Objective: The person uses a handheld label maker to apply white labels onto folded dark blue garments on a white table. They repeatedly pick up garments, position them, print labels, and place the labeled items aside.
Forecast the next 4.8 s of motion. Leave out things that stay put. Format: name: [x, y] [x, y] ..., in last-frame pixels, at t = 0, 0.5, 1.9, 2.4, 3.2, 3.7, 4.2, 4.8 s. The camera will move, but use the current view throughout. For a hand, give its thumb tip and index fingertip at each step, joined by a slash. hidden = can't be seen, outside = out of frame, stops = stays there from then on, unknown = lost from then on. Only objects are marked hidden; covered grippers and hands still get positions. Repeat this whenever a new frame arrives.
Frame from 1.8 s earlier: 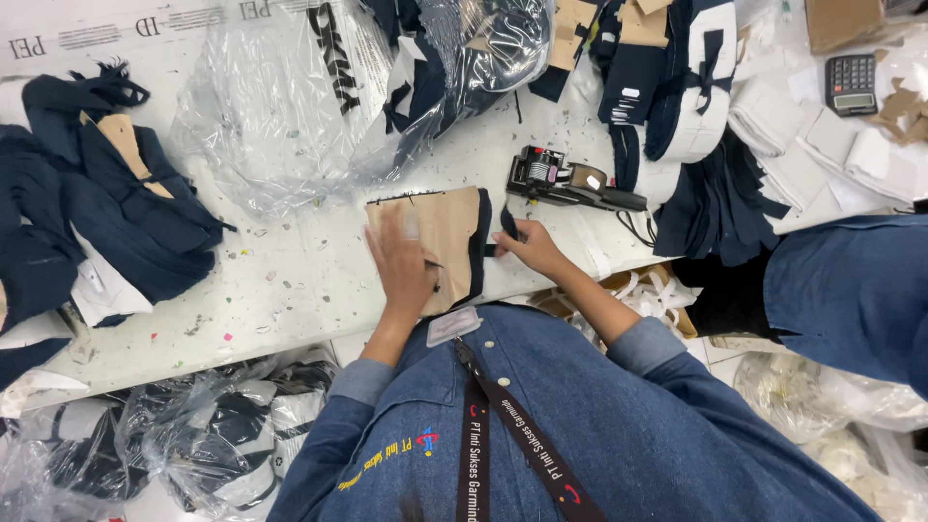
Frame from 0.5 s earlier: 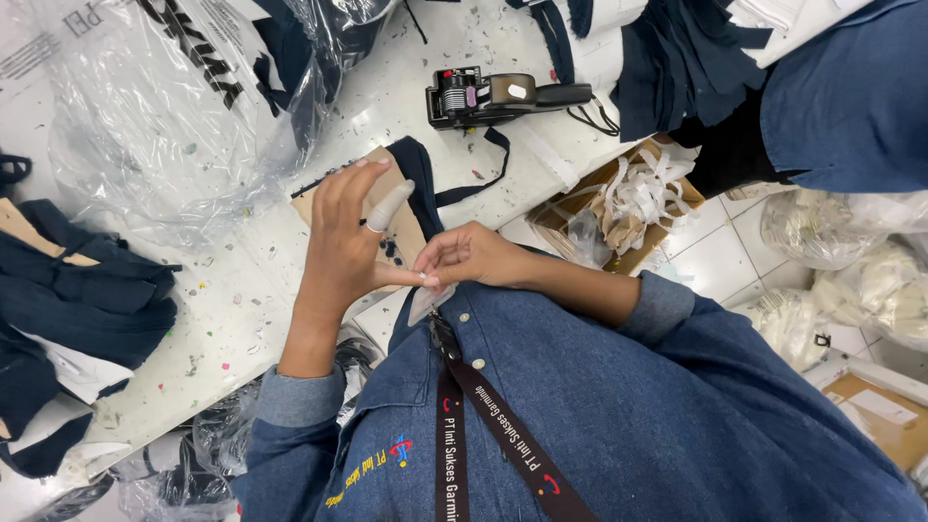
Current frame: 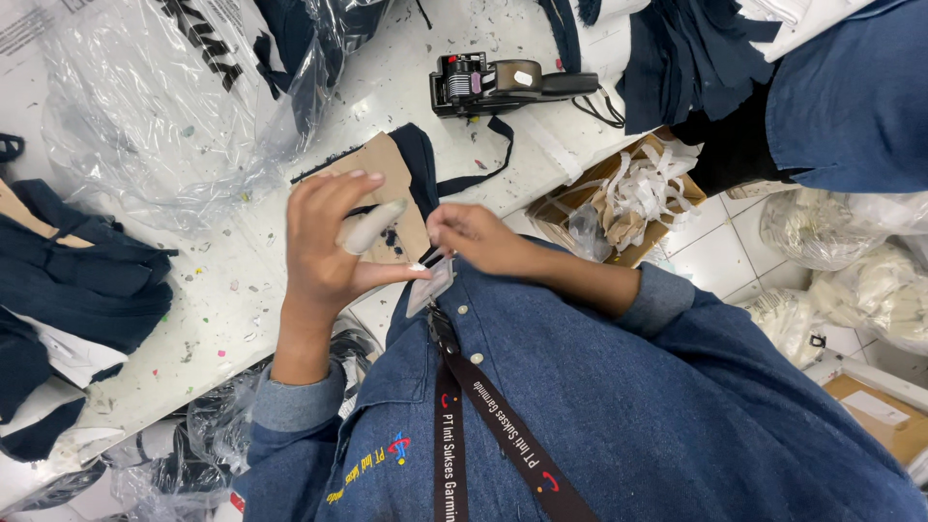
black handheld label gun: [502, 84] [502, 84] [502, 84] [502, 84] [502, 84] [502, 84] [505, 119] [462, 145]
stack of navy fabric pieces: [397, 188] [397, 188] [397, 188] [401, 195] [386, 200] [385, 210] [390, 199] [386, 199]
navy fabric tie strip: [486, 175] [486, 175] [486, 175] [486, 175] [486, 175] [412, 129] [464, 187] [464, 187]
small white sticker scrap: [418, 268] [395, 295] hidden hidden hidden hidden hidden hidden
left hand: [435, 264]/[396, 204] [427, 310]/[327, 197] [256, 224]/[319, 149] [378, 235]/[372, 233] [453, 235]/[451, 177] [426, 154]/[396, 163] [399, 159]/[395, 141] [374, 149]/[369, 160]
right hand: [430, 236]/[426, 241] [405, 286]/[393, 281] [411, 259]/[413, 254] [650, 209]/[663, 203] [710, 202]/[722, 210] [538, 108]/[547, 55] [529, 162]/[528, 140] [502, 162]/[511, 151]

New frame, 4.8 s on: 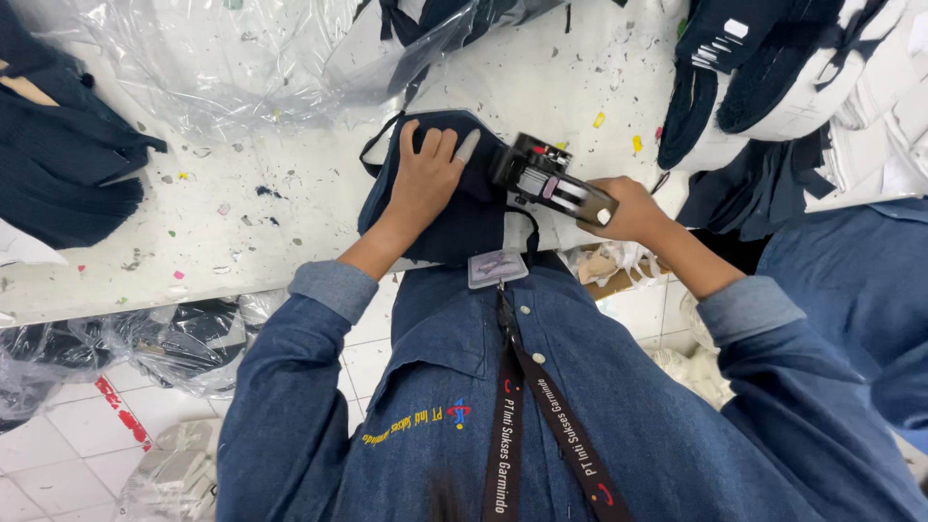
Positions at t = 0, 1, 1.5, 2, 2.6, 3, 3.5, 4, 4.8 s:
black handheld label gun: [551, 180] [572, 169] [551, 171] [554, 160] [559, 170] [570, 160] [573, 162] [558, 166] [549, 161]
stack of navy fabric pieces: [438, 186] [429, 187] [423, 192] [417, 182] [430, 199] [426, 198] [424, 190] stops
left hand: [466, 147]/[456, 158] [446, 154]/[464, 152] [447, 161]/[451, 166] [440, 161]/[462, 151] [454, 161]/[463, 145] [450, 173]/[454, 172] [449, 155]/[454, 167] [447, 157]/[444, 167] [446, 173]/[450, 160]
right hand: [583, 218]/[595, 209] [606, 207]/[611, 188] [585, 204]/[597, 191] [592, 208]/[598, 197] [594, 196]/[592, 175] [601, 198]/[601, 180] [601, 198]/[601, 182] [593, 195]/[597, 181] [586, 204]/[593, 193]

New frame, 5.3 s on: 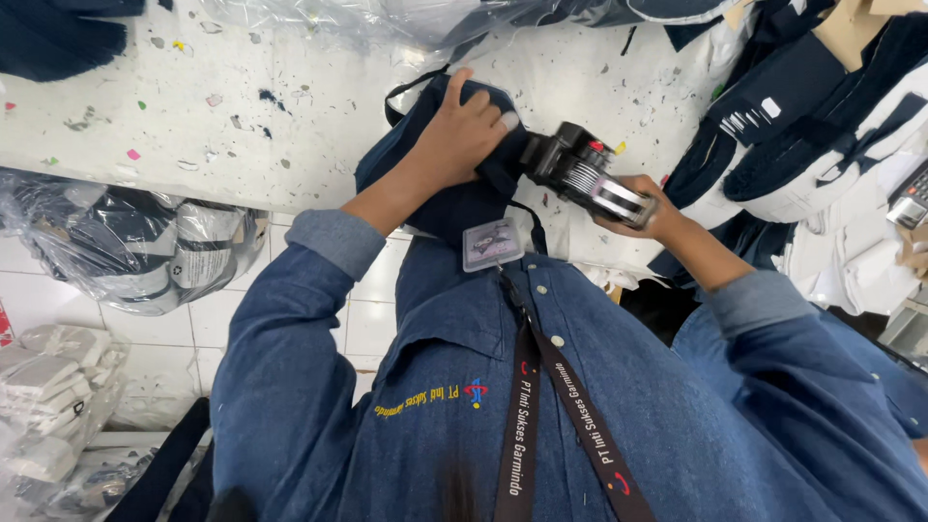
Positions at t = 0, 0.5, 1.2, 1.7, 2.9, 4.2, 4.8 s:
black handheld label gun: [584, 174] [588, 177] [583, 175] [576, 173] [564, 153] [639, 138] [639, 138]
stack of navy fabric pieces: [439, 160] [442, 160] [442, 161] [440, 166] [450, 160] [470, 171] [457, 173]
small white label: hidden hidden hidden hidden hidden [556, 176] [533, 154]
left hand: [475, 156]/[491, 139] [478, 164]/[482, 149] [481, 141]/[483, 142] [488, 117]/[482, 149] [485, 153]/[473, 166] [485, 148]/[491, 165] [453, 233]/[454, 200]
right hand: [602, 225]/[609, 215] [602, 220]/[612, 212] [600, 223]/[604, 206] [592, 217]/[600, 203] [591, 196]/[610, 190] [545, 167]/[552, 165] [625, 204]/[671, 187]

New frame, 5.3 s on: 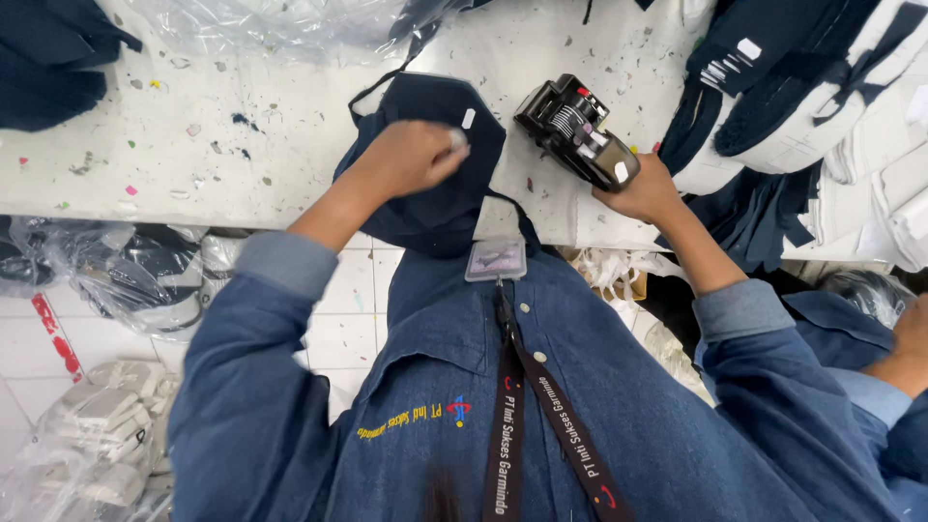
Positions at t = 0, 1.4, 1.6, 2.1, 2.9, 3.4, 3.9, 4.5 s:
black handheld label gun: [577, 133] [549, 176] [548, 171] [562, 178] [554, 164] [571, 156] [550, 178] [554, 165]
stack of navy fabric pieces: [425, 162] [414, 166] [418, 160] [422, 155] [413, 149] [402, 158] [405, 160] [395, 165]
left hand: [459, 159]/[441, 160] [456, 137]/[455, 132] [461, 165]/[445, 155] [460, 163]/[447, 154] [453, 162]/[450, 155] [447, 109]/[470, 105] [439, 113]/[447, 126] [441, 115]/[438, 136]
right hand: [583, 188]/[609, 183] [581, 222]/[594, 200] [571, 214]/[579, 192] [589, 217]/[594, 198] [578, 211]/[580, 194] [585, 204]/[588, 192] [585, 213]/[594, 200] [572, 200]/[585, 194]

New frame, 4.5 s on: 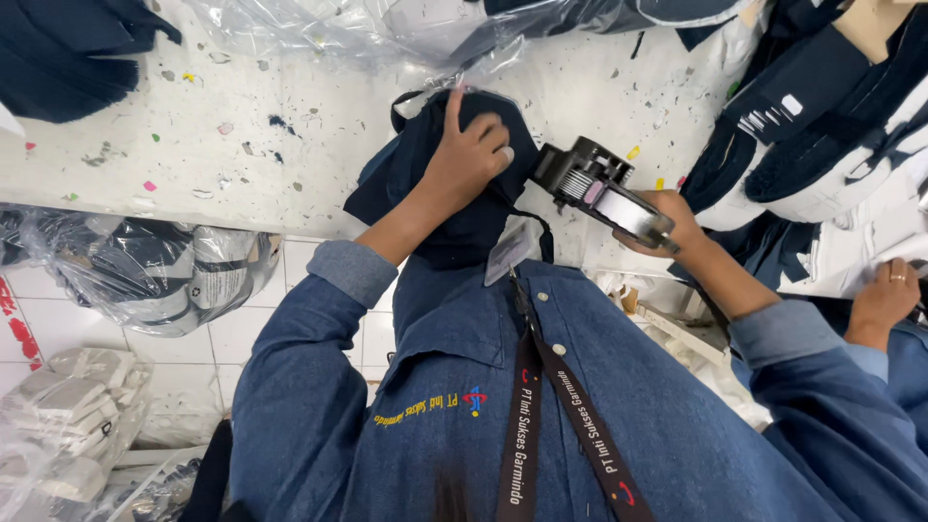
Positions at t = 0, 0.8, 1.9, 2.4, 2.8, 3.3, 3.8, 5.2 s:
black handheld label gun: [599, 188] [589, 177] [577, 177] [580, 172] [590, 171] [592, 168] [569, 156] [592, 153]
left hand: [495, 130]/[490, 151] [484, 145]/[487, 155] [478, 148]/[488, 128] [482, 152]/[487, 131] [481, 124]/[486, 135] [479, 144]/[483, 127] [476, 150]/[492, 120] [474, 120]/[480, 124]
right hand: [612, 224]/[625, 219] [605, 227]/[620, 220] [599, 219]/[606, 206] [602, 216]/[617, 204] [606, 214]/[620, 206] [617, 210]/[624, 196] [603, 203]/[605, 184] [617, 195]/[621, 175]

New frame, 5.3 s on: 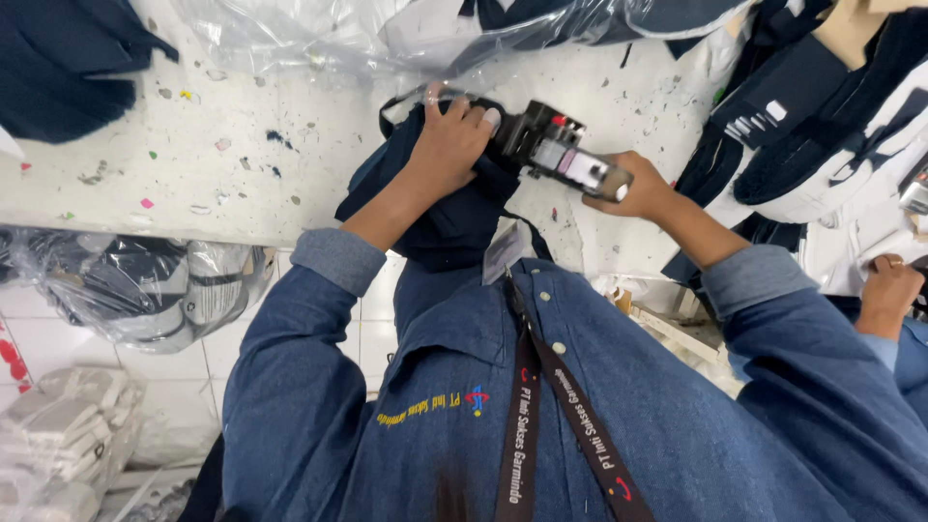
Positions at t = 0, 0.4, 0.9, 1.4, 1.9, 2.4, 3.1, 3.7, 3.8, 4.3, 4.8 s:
black handheld label gun: [560, 151] [571, 152] [585, 149] [580, 150] [563, 148] [576, 150] [641, 141] [668, 146] [665, 147] [647, 125] [561, 192]
stack of navy fabric pieces: [432, 181] [437, 175] [437, 173] [434, 166] [434, 172] [429, 170] [438, 172] [457, 211] [460, 218] [443, 183] [437, 164]
left hand: [471, 166]/[483, 131] [474, 163]/[485, 112] [468, 153]/[480, 120] [473, 149]/[486, 108] [462, 160]/[474, 125] [458, 153]/[477, 130] [481, 153]/[478, 159] [453, 219]/[482, 204] [468, 240]/[486, 210] [481, 141]/[485, 149] [472, 127]/[485, 145]
right hand: [594, 203]/[597, 182] [601, 195]/[601, 174] [615, 193]/[615, 174] [616, 194]/[614, 171] [596, 188]/[600, 164] [605, 191]/[605, 170] [632, 185]/[658, 178] [686, 179]/[706, 177] [671, 166]/[691, 155] [632, 182]/[650, 165] [591, 232]/[596, 220]

